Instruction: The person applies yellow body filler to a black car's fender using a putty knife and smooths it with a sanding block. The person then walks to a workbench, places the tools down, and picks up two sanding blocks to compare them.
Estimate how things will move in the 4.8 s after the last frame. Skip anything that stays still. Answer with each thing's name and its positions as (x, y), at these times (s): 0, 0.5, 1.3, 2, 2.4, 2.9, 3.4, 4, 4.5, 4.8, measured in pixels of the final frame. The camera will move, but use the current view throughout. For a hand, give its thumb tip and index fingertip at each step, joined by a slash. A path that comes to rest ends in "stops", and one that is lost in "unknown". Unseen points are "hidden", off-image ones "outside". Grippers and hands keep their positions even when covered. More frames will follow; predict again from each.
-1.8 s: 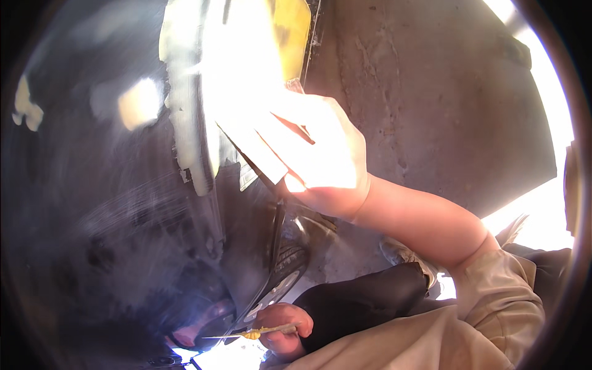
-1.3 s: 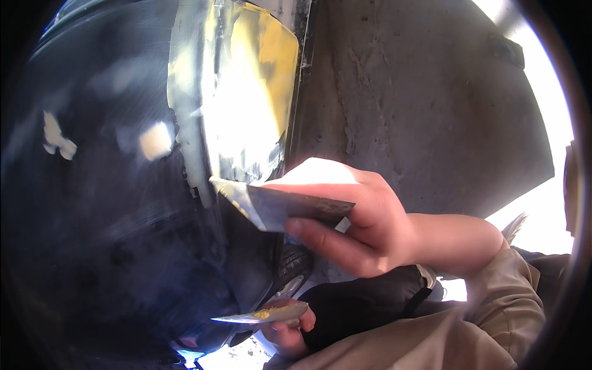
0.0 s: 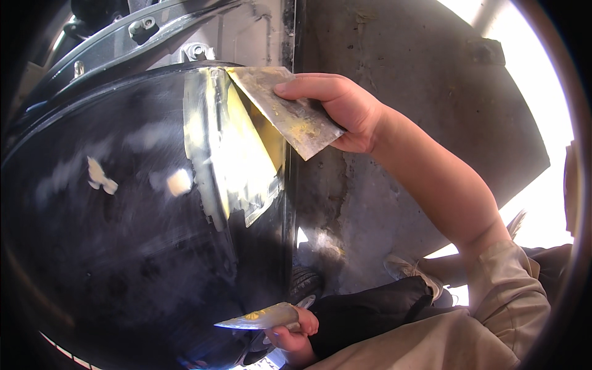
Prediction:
flat metal filler spreader: (289, 106) (291, 281) (244, 76) (270, 87) (252, 310) (251, 105) (229, 159) (253, 216) (298, 283) (303, 123)
putty knife with handle: (262, 319) (239, 330) (248, 327) (251, 321) (226, 314) (248, 328) (246, 324) (252, 326) (244, 332) (245, 335)
left hand: (260, 335)/(301, 325) (244, 338)/(274, 324) (259, 341)/(284, 315) (259, 338)/(283, 310) (262, 324)/(300, 321) (256, 339)/(280, 316) (252, 337)/(274, 315) (258, 338)/(290, 321) (255, 340)/(278, 321) (253, 342)/(274, 322)
right hand: (282, 87)/(266, 98) (319, 265)/(283, 276) (268, 91)/(230, 92) (287, 105)/(254, 105) (302, 270)/(244, 281) (282, 127)/(244, 103) (254, 178)/(218, 150) (281, 233)/(247, 212) (325, 270)/(297, 272) (314, 137)/(299, 118)

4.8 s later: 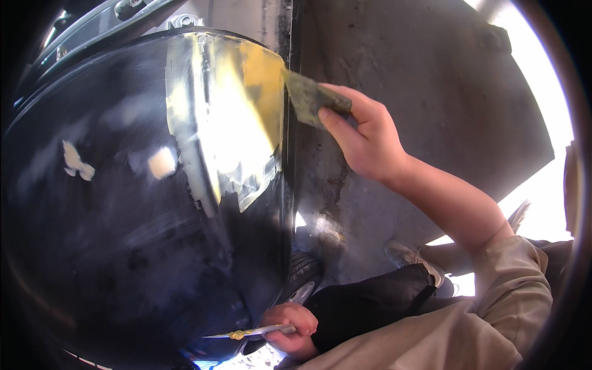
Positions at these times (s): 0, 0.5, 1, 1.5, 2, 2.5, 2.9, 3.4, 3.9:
flat metal filler spreader: (314, 98) (268, 83) (277, 166) (278, 202) (308, 240) (304, 103) stops
putty knife with handle: (252, 332) (246, 326) (243, 325) (254, 310) (228, 299) (237, 308) (236, 313) stops
left hand: (260, 339)/(283, 317) (253, 335)/(281, 315) (256, 331)/(277, 313) (262, 323)/(295, 299) (231, 310)/(249, 294) (244, 320)/(270, 303) (239, 325)/(268, 307) stops
right hand: (327, 114)/(310, 93) (290, 101)/(265, 72) (287, 180)/(270, 158) (294, 219)/(278, 199) (335, 239)/(311, 228) (309, 99)/(307, 94) (305, 95)/(301, 90) (302, 99)/(294, 93) (306, 98)/(300, 91)

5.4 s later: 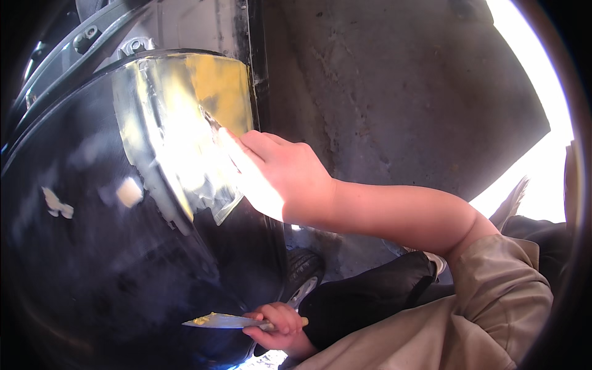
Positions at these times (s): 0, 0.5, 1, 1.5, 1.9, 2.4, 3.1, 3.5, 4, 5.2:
flat metal filler spreader: (231, 148) (269, 315) (287, 185) (264, 94) (259, 97) (242, 99) (194, 126) (225, 362) (312, 102) (282, 94)
putty knife with handle: (229, 322) (254, 295) (239, 320) (237, 327) (237, 328) (236, 331) (238, 330) (204, 320) (228, 331) (229, 327)
left hand: (239, 331)/(257, 313) (273, 306)/(294, 275) (248, 331)/(276, 313) (247, 336)/(274, 316) (248, 338)/(274, 318) (243, 340)/(269, 320) (245, 341)/(270, 320) (248, 316)/(243, 309) (237, 337)/(256, 319) (237, 334)/(257, 317)
right hand: (261, 181)/(235, 147) (290, 299)/(249, 298) (313, 187)/(289, 179) (271, 93)/(260, 81) (264, 96)/(250, 86) (240, 112)/(238, 79) (193, 113)/(199, 123) (277, 325)/(215, 327) (310, 101)/(311, 96) (277, 90)/(279, 83)

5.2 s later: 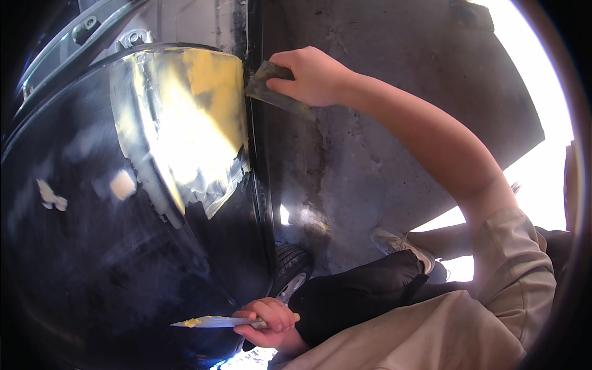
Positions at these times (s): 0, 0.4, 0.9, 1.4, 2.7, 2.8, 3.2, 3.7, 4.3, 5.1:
flat metal filler spreader: (278, 90) (295, 171) (280, 278) (315, 225) (319, 232) (310, 230) (312, 234) (292, 208) (294, 248) (277, 77)
putty knife with handle: (220, 322) (264, 303) (284, 278) (273, 293) (279, 282) (302, 292) (284, 284) (295, 272) (230, 317) (237, 314)
left hand: (228, 329)/(248, 313) (256, 320)/(295, 310) (274, 300)/(303, 278) (260, 314)/(297, 300) (270, 311)/(302, 286) (281, 315)/(311, 288) (271, 310)/(302, 284) (280, 302)/(311, 280) (246, 323)/(273, 315) (247, 325)/(275, 312)
right hand: (273, 86)/(275, 78) (288, 155)/(302, 152) (315, 285)/(279, 259) (295, 188)/(302, 216) (283, 205)/(306, 231) (281, 197)/(293, 219) (293, 229)/(325, 207) (309, 206)/(302, 179) (327, 215)/(314, 204) (269, 69)/(280, 59)

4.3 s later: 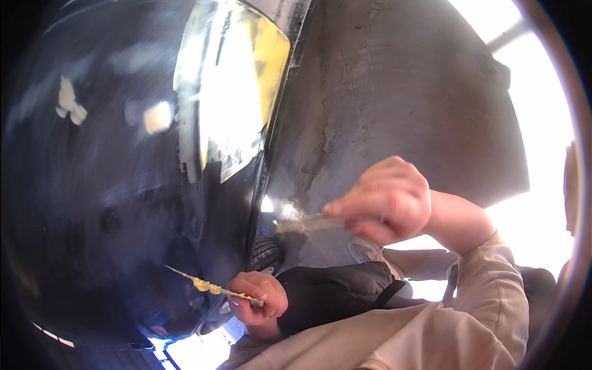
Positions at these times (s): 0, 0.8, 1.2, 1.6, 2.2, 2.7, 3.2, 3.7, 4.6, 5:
flat metal filler spreader: (313, 223) (311, 72) (310, 76) (306, 86) (303, 75) (298, 74) (310, 69) (311, 54) (306, 65) (306, 67)
left hand: (233, 298)/(263, 293) (233, 300)/(264, 290) (232, 300)/(264, 291) (232, 299)/(264, 290) (223, 296)/(256, 290) stops
right hand: (347, 199)/(343, 185) (308, 63)/(318, 57) (306, 69)/(318, 62) (304, 81)/(314, 70) (300, 70)/(309, 63) (297, 71)/(306, 66) (302, 54)/(313, 48) (314, 39)/(324, 39) (312, 50)/(319, 52) (312, 49)/(319, 52)

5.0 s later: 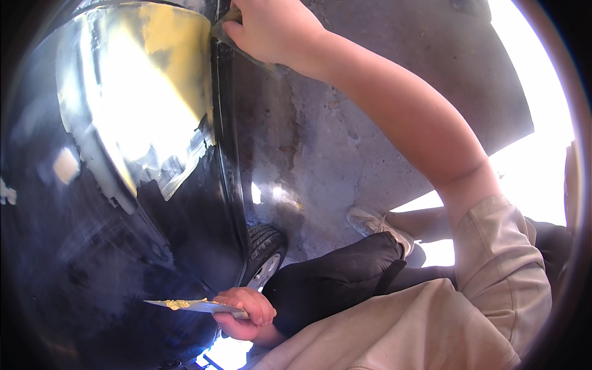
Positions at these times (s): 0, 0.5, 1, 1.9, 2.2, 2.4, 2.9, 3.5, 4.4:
flat metal filler spreader: (236, 37) (244, 15) (243, 33) (239, 58) (241, 53) (238, 62) (253, 114) (270, 260) (253, 59)
putty knife with handle: (199, 306) (197, 306) (196, 305) (197, 303) (198, 304) (198, 306) (228, 280) (216, 319) (199, 302)
left hand: (208, 317)/(237, 305) (208, 317)/(237, 305) (208, 315)/(236, 302) (209, 315)/(237, 301) (205, 316)/(237, 302) (209, 318)/(238, 303) (222, 306)/(249, 269) (216, 312)/(254, 315) (207, 311)/(240, 310)
right hand: (235, 15)/(248, 16) outside (236, 17)/(256, 10) (238, 54)/(246, 38) (241, 50)/(250, 34) (241, 63)/(243, 43) (263, 108)/(249, 92) (206, 228)/(222, 259) (249, 51)/(261, 45)

